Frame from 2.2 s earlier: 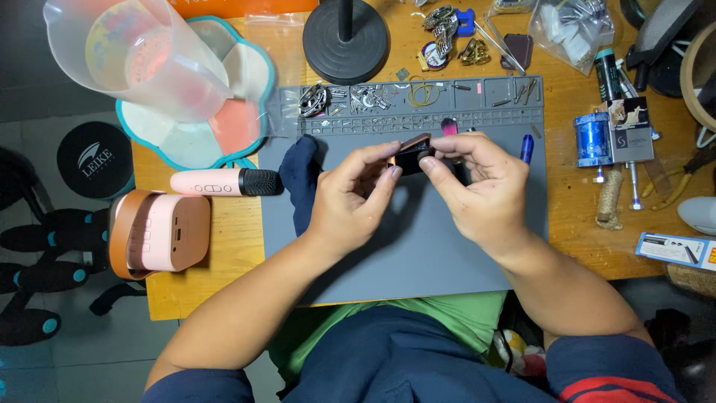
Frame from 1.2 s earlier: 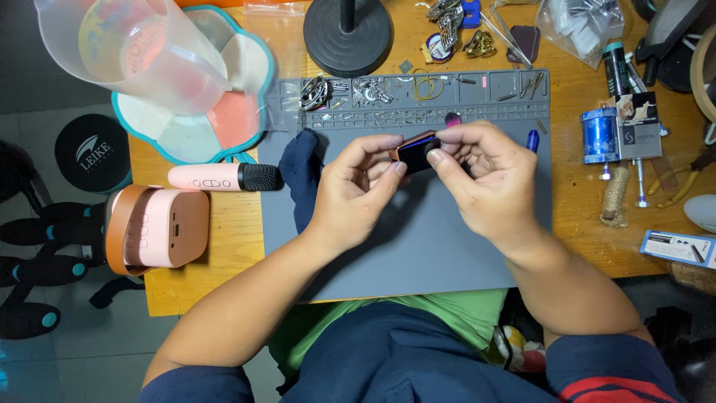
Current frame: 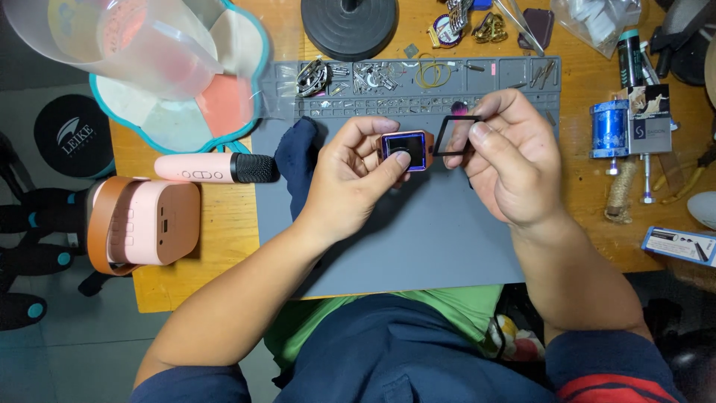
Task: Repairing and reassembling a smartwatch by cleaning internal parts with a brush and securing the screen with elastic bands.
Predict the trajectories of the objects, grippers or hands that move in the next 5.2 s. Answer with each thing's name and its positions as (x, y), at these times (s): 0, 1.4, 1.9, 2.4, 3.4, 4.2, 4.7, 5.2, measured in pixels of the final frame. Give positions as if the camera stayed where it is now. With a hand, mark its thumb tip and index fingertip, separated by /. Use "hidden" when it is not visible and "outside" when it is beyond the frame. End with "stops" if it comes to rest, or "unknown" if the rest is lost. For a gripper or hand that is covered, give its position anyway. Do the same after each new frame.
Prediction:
rose-gold smartwatch body: (405, 151) (416, 152) (416, 155) (385, 142) (403, 187) hidden hidden (405, 200)
black-bordered screen glass: (456, 135) (417, 152) (421, 158) (388, 148) hidden hidden hidden hidden
dark brown watch back cover: (536, 29) (536, 29) (536, 29) (536, 29) (536, 29) (536, 29) (537, 37) (588, 19)
left hand: (405, 156)/(397, 124) (399, 155)/(408, 125) (414, 167)/(405, 121) (383, 147)/(395, 123) (405, 205)/(406, 180) (407, 210)/(411, 191) (418, 220)/(437, 184) (415, 187)/(424, 158)
right hand: (479, 126)/(482, 111) (424, 152)/(434, 115) (432, 153)/(428, 132) (546, 108)/(567, 57) (456, 69)/(451, 45) (580, 42)/(585, 39) (543, 42)/(547, 39) outside

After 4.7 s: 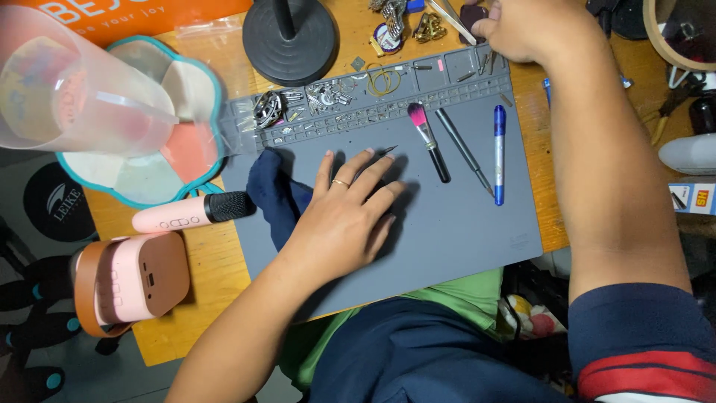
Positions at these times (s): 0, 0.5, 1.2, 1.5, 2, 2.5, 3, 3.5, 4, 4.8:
dark brown watch back cover: (473, 22) (502, 5) (342, 156) (332, 143) (338, 140) (327, 141) (334, 158) (334, 166) (350, 172) (338, 164)
pink-bristled brush: (430, 142) (430, 142) (429, 139) (432, 84) (406, 129) (426, 121) (414, 120) (393, 155) (391, 178) (432, 127)
left hand: (389, 222)/(399, 184) (372, 194)/(373, 166) (340, 172)/(346, 117) (334, 160)/(338, 111) (360, 176)/(347, 121) (339, 155)/(328, 110) (342, 162)/(349, 129) (357, 169)/(337, 133) (362, 184)/(353, 141) (356, 181)/(345, 141)
right hand: (484, 23)/(489, 19) outside (432, 164)/(433, 128) (438, 144)/(434, 90) (417, 137)/(405, 116) (428, 123)/(415, 115) (410, 123)/(409, 112) (387, 157)/(387, 146) (384, 182)/(381, 173) (431, 131)/(449, 88)

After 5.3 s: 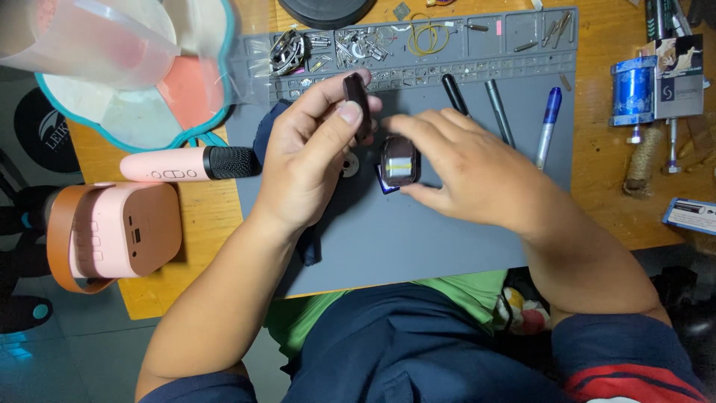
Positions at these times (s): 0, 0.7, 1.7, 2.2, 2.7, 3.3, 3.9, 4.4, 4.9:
rose-gold smartwatch body: (399, 161) (414, 129) (400, 138) (400, 135) (404, 134) (398, 127) (382, 117) (384, 114) (389, 117)
dark brown watch back cover: (357, 105) (383, 138) (397, 142) (399, 139) (404, 141) (400, 135) (487, 121) (459, 92) (462, 122)
left hand: (350, 116)/(366, 77) (399, 154)/(377, 102) (382, 148)/(386, 110) (386, 149)/(392, 112) (392, 159)/(389, 110) (370, 137)/(387, 107) (347, 114)/(378, 80) (343, 116)/(380, 79) (352, 121)/(384, 84)
right hand: (411, 190)/(391, 123) (419, 162)/(415, 97) (395, 171)/(425, 79) (400, 168)/(425, 89) (427, 150)/(423, 111) (412, 161)/(423, 102) (485, 144)/(503, 119) (470, 122)/(490, 48) (473, 123)/(456, 98)

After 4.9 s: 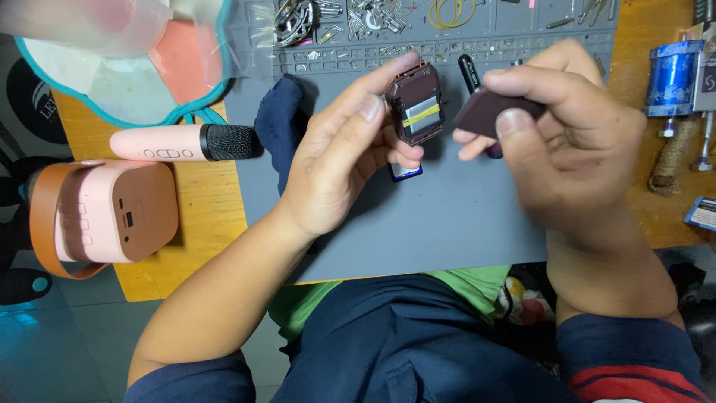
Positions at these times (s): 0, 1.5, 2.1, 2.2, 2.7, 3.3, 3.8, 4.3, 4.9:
rose-gold smartwatch body: (417, 104) (433, 128) (436, 147) (436, 148) (435, 132) (423, 128) (426, 139) (412, 149) (359, 100)
dark brown watch back cover: (496, 112) (431, 131) (435, 153) (435, 155) (448, 142) (420, 129) (425, 137) hidden hidden
left hand: (371, 106)/(408, 63) (422, 158)/(436, 92) (427, 162)/(445, 128) (424, 163)/(445, 129) (405, 146)/(413, 115) (414, 148)/(414, 105) (408, 135)/(426, 119) (391, 111)/(415, 75) (325, 98)/(362, 27)
right hand: (509, 114)/(493, 83) (450, 132)/(452, 85) (443, 162)/(463, 146) (443, 165)/(460, 146) (437, 144)/(459, 113) (428, 167)/(451, 102) (467, 129)/(433, 107) (405, 161)/(402, 126) (418, 179)/(401, 143)

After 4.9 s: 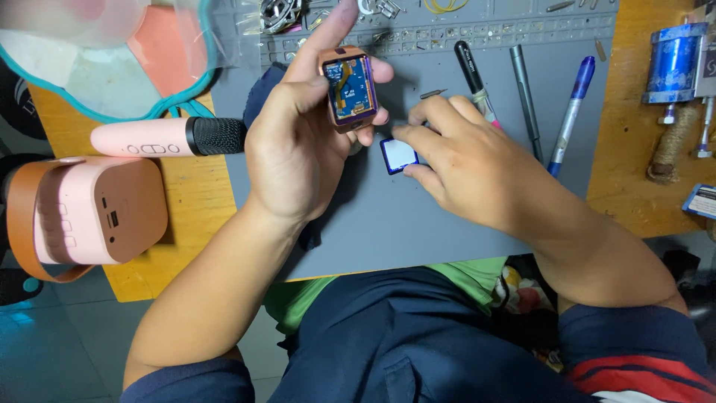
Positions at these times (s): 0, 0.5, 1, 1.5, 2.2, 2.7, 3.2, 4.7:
rose-gold smartwatch body: (350, 88) (358, 93) (402, 102) (423, 117) (412, 110) (414, 117) (403, 113) (406, 105)
black-bordered screen glass: (398, 156) (400, 157) (467, 97) (475, 105) (431, 114) (428, 123) (483, 133) (409, 107)
blue-edged display panel: (399, 154) (402, 158) (471, 102) (481, 103) (427, 112) (423, 121) (398, 118) hidden
left hand: (315, 86)/(353, 11) (329, 90)/(372, 22) (407, 134)/(394, 39) (422, 154)/(422, 62) (413, 141)/(416, 57) (408, 139)/(419, 59) (369, 96)/(412, 50) (381, 124)/(405, 45)
right hand: (413, 170)/(396, 134) (410, 173)/(405, 135) (462, 120)/(485, 73) (458, 104)/(475, 83) (437, 141)/(430, 122) (430, 156)/(436, 126) (498, 135)/(517, 127) (420, 143)/(411, 120)

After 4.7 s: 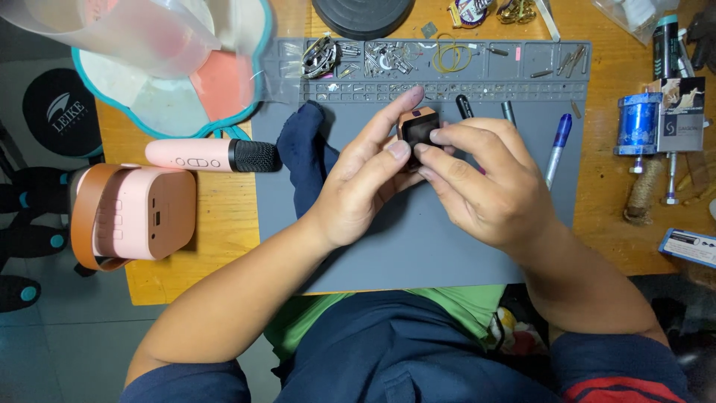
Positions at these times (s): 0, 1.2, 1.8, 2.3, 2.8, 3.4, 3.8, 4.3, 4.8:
rose-gold smartwatch body: (418, 137) (413, 156) (412, 169) (407, 149) (424, 165) (429, 149) (428, 168) (385, 131) (388, 142)
black-bordered screen glass: (421, 139) (415, 162) (412, 159) (410, 157) (422, 173) hidden hidden hidden (386, 147)
dark brown watch back cover: hidden (411, 149) (414, 164) (405, 143) (421, 154) (430, 147) (427, 169) (384, 126) (386, 125)
yellow rubber band: (453, 57) (453, 57) (443, 57) (466, 136) (452, 125) (470, 134) (447, 167) (411, 155) (415, 181)
left hand: (400, 150)/(417, 93) (420, 168)/(430, 144) (411, 188)/(417, 163) (418, 161)/(420, 135) (434, 171)/(441, 149) (429, 158)/(433, 138) (430, 169)/(435, 155) (394, 136)/(391, 112) (396, 143)/(404, 123)
right hand: (428, 168)/(423, 148) (543, 99)/(551, 63) (463, 50)/(466, 37) (472, 119)/(474, 107) (466, 134)/(473, 128) (476, 198)/(465, 178) (445, 238)/(441, 213) (420, 247)/(410, 218) (420, 248)/(397, 238)

